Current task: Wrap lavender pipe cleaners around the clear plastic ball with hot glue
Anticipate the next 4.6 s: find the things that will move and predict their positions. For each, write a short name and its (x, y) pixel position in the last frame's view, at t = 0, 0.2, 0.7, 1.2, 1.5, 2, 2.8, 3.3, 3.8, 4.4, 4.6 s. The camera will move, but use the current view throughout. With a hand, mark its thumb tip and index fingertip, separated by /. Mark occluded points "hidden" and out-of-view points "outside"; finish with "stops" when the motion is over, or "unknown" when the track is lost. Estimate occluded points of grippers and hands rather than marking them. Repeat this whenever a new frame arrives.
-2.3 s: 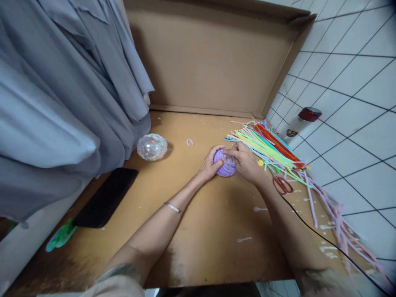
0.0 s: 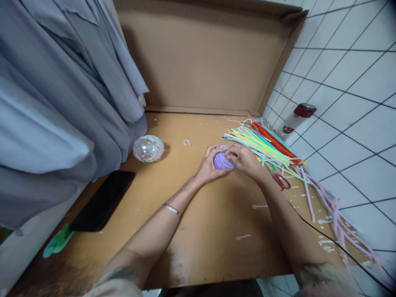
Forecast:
clear ball wrapped in lavender pipe cleaners: (223, 158) (223, 158) (223, 159) (224, 159) (224, 160) (219, 155) (214, 152) (221, 158) stops
yellow hot glue gun: (258, 161) (258, 161) (258, 161) (258, 161) (258, 161) (258, 161) (249, 151) (246, 138) (242, 139) stops
left hand: (230, 171)/(224, 152) (230, 170)/(224, 152) (231, 170)/(225, 151) (231, 171)/(225, 153) (232, 174)/(224, 152) (226, 164)/(215, 147) (219, 159)/(207, 144) (226, 166)/(215, 148) stops
right hand: (228, 157)/(224, 159) (228, 157)/(224, 159) (228, 157)/(224, 159) (228, 157)/(224, 159) (227, 156)/(223, 158) (245, 145)/(245, 148) (248, 155)/(258, 153) (248, 147)/(254, 144) (244, 148)/(249, 145) stops

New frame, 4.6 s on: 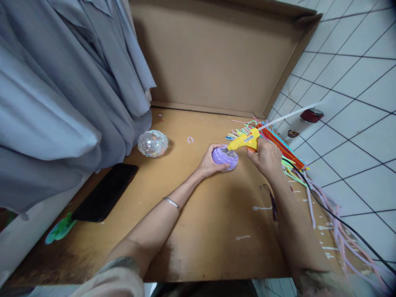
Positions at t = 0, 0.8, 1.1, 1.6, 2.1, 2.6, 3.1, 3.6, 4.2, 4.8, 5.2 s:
yellow hot glue gun: (246, 140) (247, 140) (246, 140) (247, 140) (247, 140) (251, 140) (249, 155) (251, 165) hidden hidden hidden
right hand: (249, 150)/(253, 147) (249, 149)/(253, 147) (250, 150)/(254, 147) (250, 149)/(254, 147) (251, 149)/(254, 147) (250, 149)/(255, 148) (247, 159)/(256, 156) (243, 148)/(239, 148) (232, 153)/(228, 156) (232, 155)/(229, 160) (231, 156)/(228, 160)

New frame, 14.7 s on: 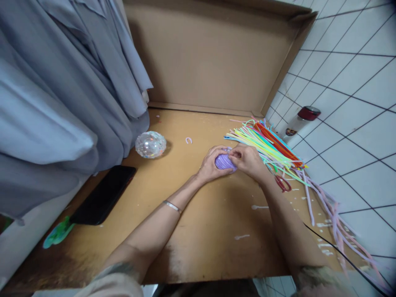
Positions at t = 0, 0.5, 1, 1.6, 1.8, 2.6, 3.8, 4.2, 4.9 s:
right hand: (232, 157)/(229, 159) (232, 157)/(230, 161) (231, 157)/(228, 160) (230, 156)/(226, 160) (232, 156)/(226, 158) (234, 153)/(223, 151) stops

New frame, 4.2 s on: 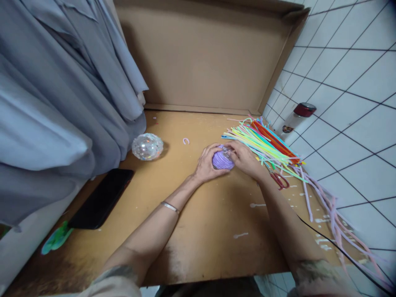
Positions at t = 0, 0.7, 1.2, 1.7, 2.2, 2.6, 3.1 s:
right hand: (229, 153)/(222, 148) (228, 153)/(220, 148) (226, 154)/(219, 149) (228, 150)/(220, 149) (228, 149)/(221, 150) (227, 149)/(221, 149) (257, 130)/(253, 127)

